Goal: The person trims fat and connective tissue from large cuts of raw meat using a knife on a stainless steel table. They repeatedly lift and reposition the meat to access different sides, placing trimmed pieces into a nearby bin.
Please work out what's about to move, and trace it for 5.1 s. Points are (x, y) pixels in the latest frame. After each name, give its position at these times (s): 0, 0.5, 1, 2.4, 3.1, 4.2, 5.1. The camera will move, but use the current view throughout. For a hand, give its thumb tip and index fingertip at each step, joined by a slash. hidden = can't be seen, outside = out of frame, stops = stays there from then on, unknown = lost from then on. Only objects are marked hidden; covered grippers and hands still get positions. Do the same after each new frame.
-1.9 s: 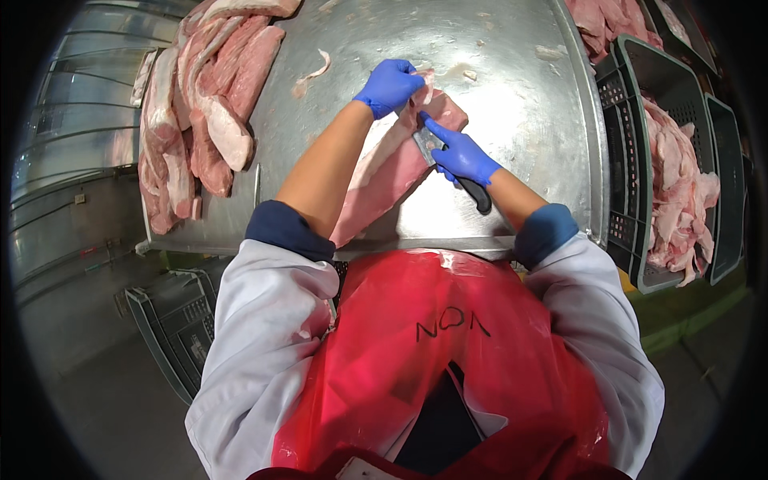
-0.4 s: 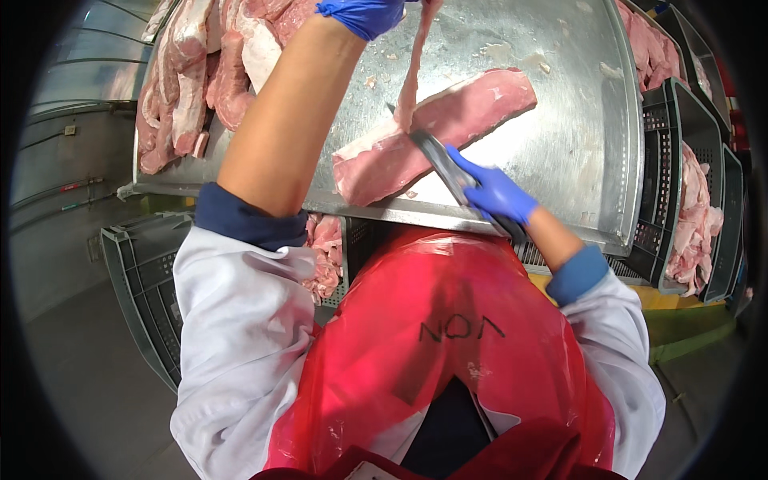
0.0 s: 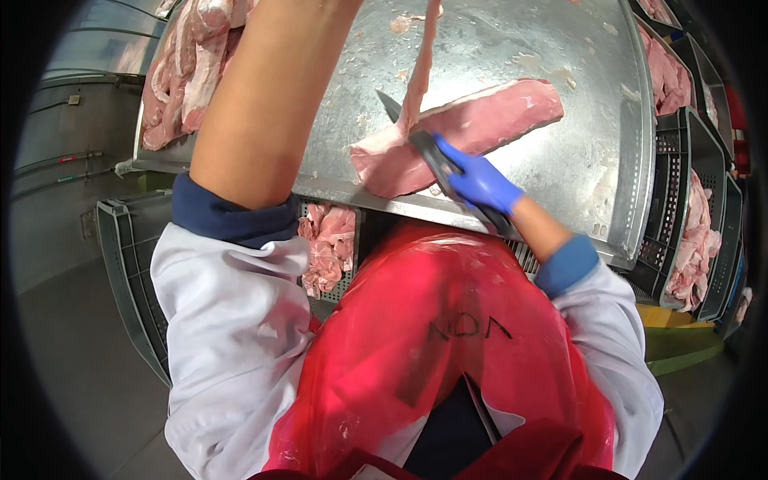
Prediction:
large black-handled knife: (439, 166) (402, 144) (402, 172) (594, 193) (582, 149) (619, 211) (563, 152)
long thin meat strip: (421, 66) (435, 33) outside (487, 164) (502, 156) (530, 166) (496, 194)
small meat scrap: hidden hidden hidden hidden (571, 121) (603, 137) (603, 137)
right hand: (448, 171)/(436, 132) (418, 163)/(405, 124) (420, 189)/(404, 147) (595, 218)/(600, 193) (590, 175)/(590, 150) (618, 230)/(623, 207) (576, 170)/(570, 145)

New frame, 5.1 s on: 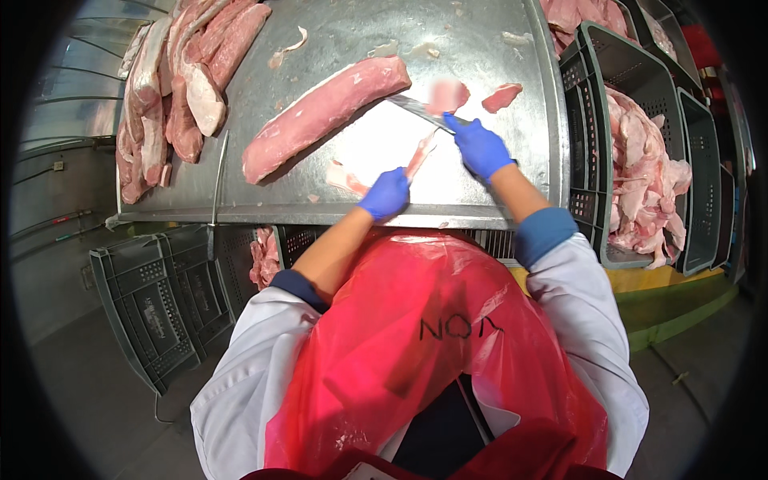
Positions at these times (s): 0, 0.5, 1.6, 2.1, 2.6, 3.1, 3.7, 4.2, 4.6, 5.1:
large black-handled knife: (444, 125) (518, 173) (577, 212) (396, 74) (387, 55) (414, 29) (418, 135) (458, 207) (518, 182) (453, 88)
lean pink pork loin: (326, 114) (326, 114) (326, 114) (326, 114) (287, 120) (332, 81) (373, 50) (356, 54) (349, 110) (366, 111)
long thin meat strip: (384, 186) (331, 85) hidden hidden hidden hidden hidden hidden hidden hidden
small meat scrap: (502, 97) (502, 97) (469, 116) hidden hidden hidden hidden hidden hidden hidden
small meat scrap: (448, 96) (487, 88) (455, 112) hidden hidden hidden hidden hidden hidden hidden
left hand: (409, 179)/(406, 184) (338, 89)/(348, 81) (460, 124)/(463, 116) (255, 244)/(246, 234) (296, 147)/(281, 133) (358, 124)/(327, 90) (404, 74)/(359, 52) (373, 85)/(332, 59) (345, 100)/(330, 96) (378, 30)/(380, 36)
right hand: (466, 139)/(452, 115) (520, 175)/(512, 157) (560, 244)/(566, 228) (397, 93)/(398, 95) (381, 64)/(385, 70) (408, 40)/(413, 45) (421, 158)/(432, 121) (465, 231)/(475, 189) (518, 206)/(533, 164) (450, 104)/(468, 72)

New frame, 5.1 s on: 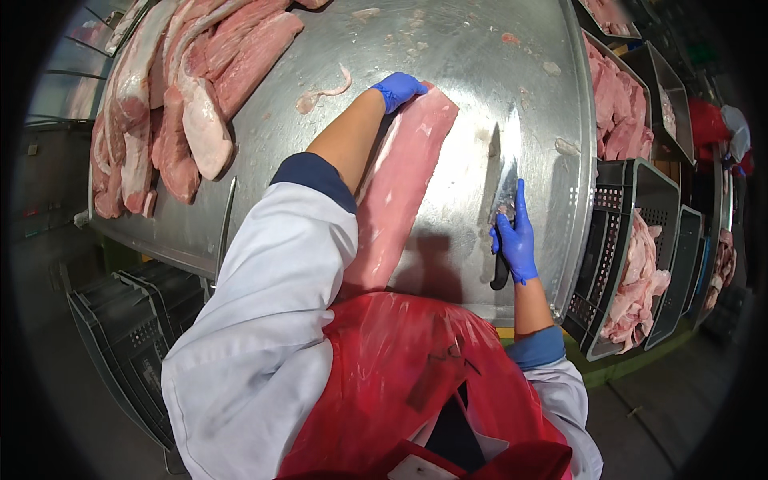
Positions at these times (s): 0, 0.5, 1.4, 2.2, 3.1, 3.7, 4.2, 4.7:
large black-handled knife: (505, 198) (453, 108) (434, 142) (421, 124) (438, 177) (432, 237) (366, 238) (318, 308)
lean pink pork loin: (400, 186) (385, 199) stops
long fatty meat strip: hidden hidden (416, 101) (395, 137) (384, 149) (356, 156) (308, 241) (158, 280)
left hand: (427, 90)/(424, 95) (428, 85)/(423, 93) (411, 75)/(414, 83) (388, 124)/(386, 120) (377, 117)/(383, 112) (352, 94)/(359, 86) (267, 118)/(279, 113) (104, 420)/(87, 409)
right hand: (500, 216)/(522, 184) (449, 116)/(470, 89) (439, 151)/(432, 113) (424, 133)/(415, 100) (447, 182)/(418, 148) (439, 241)/(411, 209) (387, 256)/(365, 216) (337, 315)/(305, 288)

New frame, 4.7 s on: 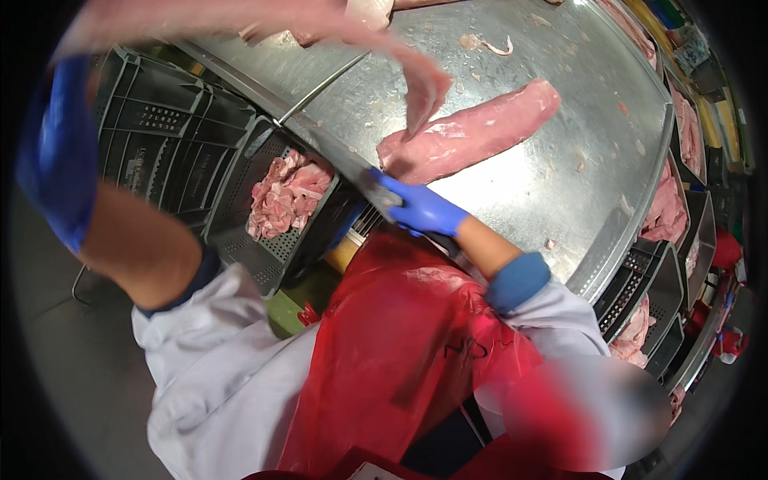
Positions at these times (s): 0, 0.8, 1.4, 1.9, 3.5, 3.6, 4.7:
large black-handled knife: (384, 194) (488, 181) (462, 164) (537, 256) (565, 299) (569, 297) (563, 258)
lean pink pork loin: (470, 136) (470, 136) (470, 136) (470, 136) (705, 197) (728, 194) hidden
short pork loin portion: hidden hidden (411, 86) (516, 122) hidden hidden hidden
left hand: (65, 116)/(61, 87) (443, 179)/(447, 135) (420, 94)/(406, 68) (520, 123)/(524, 106) (700, 193)/(701, 170) (731, 181)/(731, 153) (420, 227)/(418, 222)
right hand: (400, 211)/(384, 169) (493, 194)/(493, 154) (462, 189)/(473, 155) (530, 275)/(553, 253) (550, 319)/(575, 303) (553, 320)/(578, 304) (553, 290)/(576, 264)

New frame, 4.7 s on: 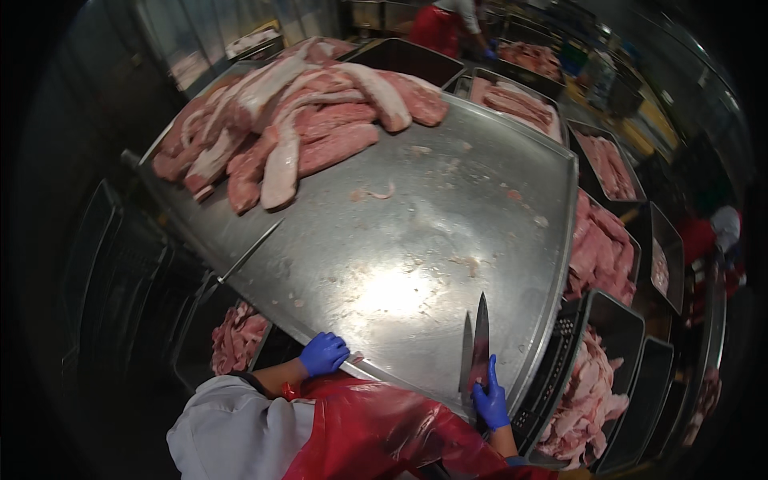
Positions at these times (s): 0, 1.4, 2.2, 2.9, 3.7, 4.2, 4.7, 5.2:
large black-handled knife: (480, 358) (456, 318) (449, 316) (483, 372) (496, 359) (492, 281) (478, 240) (462, 271)
fat-capped pork loin: (372, 88) (372, 88) (371, 105) (443, 240) (420, 247) (429, 240) (423, 266) (423, 266)
left hand: (342, 358)/(341, 353) (368, 113)/(355, 96) (376, 122)/(383, 125) (434, 261)/(440, 236) (455, 223)/(453, 224) (449, 232)/(428, 202) (463, 227)/(468, 204) (467, 228)/(471, 205)
right hand: (477, 387)/(496, 358) (442, 332)/(470, 317) (435, 329)/(462, 318) (469, 376)/(479, 373) (486, 364)/(499, 357) (487, 287)/(504, 276) (478, 239)/(496, 221) (463, 272)/(482, 250)

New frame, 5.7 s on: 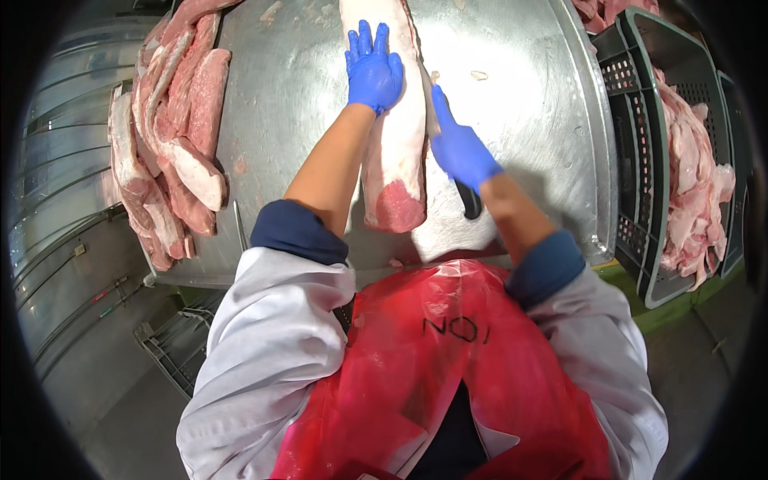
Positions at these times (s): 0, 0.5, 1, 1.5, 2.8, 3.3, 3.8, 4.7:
large black-handled knife: (434, 122) (513, 275) (579, 245) (514, 121) (462, 145) (389, 148) (414, 232) (388, 95)
fat-capped pork loin: (391, 114) (394, 102) (377, 150) (393, 132) (374, 165) stops
ragged red meat strip: hidden hidden hidden hidden (353, 57) (318, 69) (242, 147) (263, 339)
right hand: (439, 135)/(442, 88) (516, 305)/(529, 263) (570, 273)/(596, 229) (518, 140)/(528, 87) (460, 142)/(421, 104) (408, 160)/(378, 123) (416, 228)/(372, 201) (394, 109)/(368, 60)

